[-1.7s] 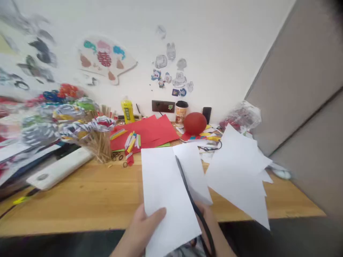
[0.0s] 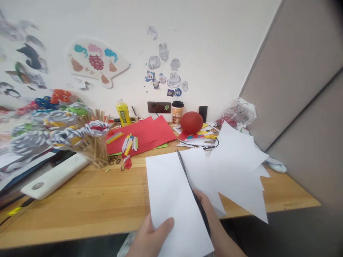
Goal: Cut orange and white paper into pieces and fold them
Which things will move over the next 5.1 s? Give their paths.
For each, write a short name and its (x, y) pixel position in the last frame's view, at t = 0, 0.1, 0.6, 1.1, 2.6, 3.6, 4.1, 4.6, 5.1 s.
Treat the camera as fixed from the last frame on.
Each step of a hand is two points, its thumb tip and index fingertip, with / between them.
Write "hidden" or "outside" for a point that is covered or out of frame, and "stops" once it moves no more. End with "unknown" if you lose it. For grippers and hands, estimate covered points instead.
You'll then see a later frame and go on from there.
black scissors: (193, 194) (194, 195) (185, 179) (212, 165) stops
white paper sheet: hidden (173, 203) (168, 197) (152, 175) (167, 168) (165, 164) (166, 163) (163, 161) (162, 167)
right hand: (185, 195)/(181, 200) (186, 193)/(183, 201) (177, 179)/(173, 184) (217, 171)/(216, 171) (191, 158)/(191, 151) (182, 165)/(181, 161) (181, 166)/(179, 159) (171, 163)/(169, 159) (170, 160)/(172, 151)

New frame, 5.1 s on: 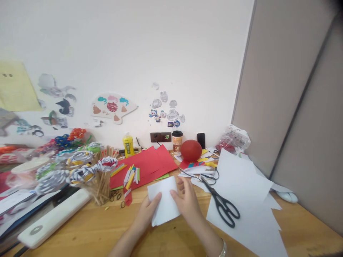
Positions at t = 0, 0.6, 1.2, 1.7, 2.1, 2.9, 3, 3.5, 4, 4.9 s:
white paper sheet: (164, 201) (167, 201) (168, 203) (172, 207) (171, 208) (167, 202) (166, 200) (153, 188) (158, 192) (169, 188)
left hand: (163, 192)/(163, 193) (164, 190)/(166, 191) (169, 195)/(170, 208) (174, 203)/(175, 212) (172, 205)/(171, 216) (167, 198)/(165, 210) (167, 197)/(164, 209) (155, 187)/(154, 197) (159, 189)/(158, 202) (158, 189)/(157, 198)
right hand: (172, 192)/(174, 182) (172, 192)/(175, 186) (173, 192)/(172, 189) (179, 186)/(179, 197) (180, 186)/(186, 199) (173, 197)/(176, 204) (173, 198)/(175, 203) (176, 193)/(173, 197) (172, 196)/(175, 208) (180, 188)/(177, 189)

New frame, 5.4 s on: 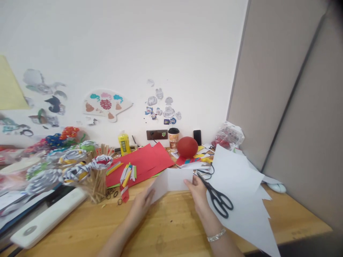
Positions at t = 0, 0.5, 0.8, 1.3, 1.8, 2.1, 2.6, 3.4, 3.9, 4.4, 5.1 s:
black scissors: (212, 191) (212, 191) (212, 191) (212, 191) (211, 190) (210, 192) (191, 201) (185, 204) (185, 204) (185, 204) (186, 206)
white paper sheet: (168, 181) (168, 182) (168, 182) (170, 189) (170, 186) (166, 177) (159, 162) (166, 176) (166, 177) (165, 178) (163, 180)
right hand: (183, 180)/(185, 177) (183, 188)/(182, 180) (180, 187)/(179, 181) (185, 186)/(183, 179) (215, 194)/(212, 192) (215, 196)/(211, 187) (193, 217)/(187, 211) (186, 200)/(176, 214) (189, 212)/(178, 210) (187, 223)/(179, 213) (185, 220)/(179, 220)

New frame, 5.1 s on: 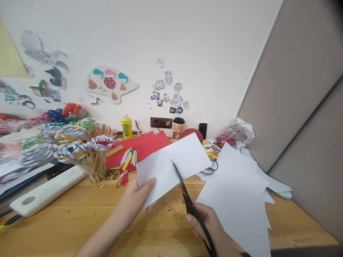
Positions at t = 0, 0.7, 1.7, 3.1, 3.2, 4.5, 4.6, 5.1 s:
black scissors: (189, 201) (188, 196) (188, 197) (188, 197) (188, 197) (193, 189) (197, 186) (213, 181)
white paper sheet: (165, 170) (163, 177) (160, 180) (165, 188) (165, 188) (162, 192) (161, 191) (143, 183)
white paper square: hidden hidden hidden (195, 168) (195, 168) (180, 179) stops
left hand: (158, 178)/(154, 188) (160, 181)/(154, 193) (162, 183)/(155, 197) (167, 190)/(160, 202) (167, 190)/(160, 202) (163, 193)/(161, 205) (162, 192)/(160, 205) (146, 184)/(144, 201)
right hand: (185, 214)/(177, 211) (189, 209)/(178, 202) (186, 211)/(177, 202) (181, 202)/(184, 210) (181, 202)/(183, 210) (189, 195)/(190, 190) (193, 192)/(194, 185) (216, 190)/(215, 189)

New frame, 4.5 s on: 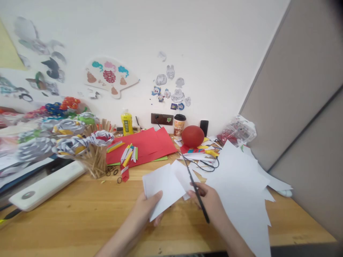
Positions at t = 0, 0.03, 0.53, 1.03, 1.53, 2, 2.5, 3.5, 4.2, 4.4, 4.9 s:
black scissors: (195, 186) (198, 184) (214, 179) (222, 188) stops
white paper sheet: (163, 188) (162, 188) (144, 180) (142, 180) (147, 181) (143, 176) (140, 176) (150, 180) (151, 174) (162, 168) (164, 170)
white paper square: (183, 176) (183, 176) (183, 176) (173, 170) (163, 167) hidden hidden hidden hidden hidden hidden
white paper square: hidden hidden (192, 190) (192, 190) (192, 190) (173, 169) (172, 162) hidden hidden hidden hidden
left hand: (165, 190)/(162, 202) (164, 189)/(161, 202) (147, 181)/(145, 198) (146, 182)/(144, 197) (148, 180)/(150, 196) (143, 180)/(144, 182) (143, 179)/(143, 183) (145, 183)/(141, 175) (147, 182)/(147, 177) (154, 175)/(154, 165) (158, 174)/(157, 170)
right hand: (191, 192)/(191, 187) (194, 190)/(195, 183) (217, 188)/(216, 186) (177, 183)/(179, 174) (172, 177)/(167, 167) (162, 184)/(165, 168) (180, 171)/(172, 165) (161, 184)/(158, 178) (164, 177)/(161, 168) (172, 169)/(169, 157) (172, 172)/(171, 159)

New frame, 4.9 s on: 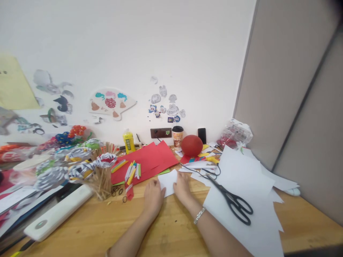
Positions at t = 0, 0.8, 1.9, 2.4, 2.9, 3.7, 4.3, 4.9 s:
white paper sheet: (168, 183) (169, 190) (169, 196) (166, 195) (162, 205) (170, 209) (170, 211) (168, 213)
left hand: (162, 188)/(161, 184) (160, 192)/(164, 186) (161, 195)/(164, 200) (167, 196)/(172, 196) unknown
right hand: (176, 184)/(173, 171) (176, 190)/(172, 185) (175, 195)/(173, 187) (173, 199)/(170, 193) (164, 217)/(162, 197) (171, 192)/(175, 197) (171, 192)/(179, 198) (171, 192)/(177, 202)

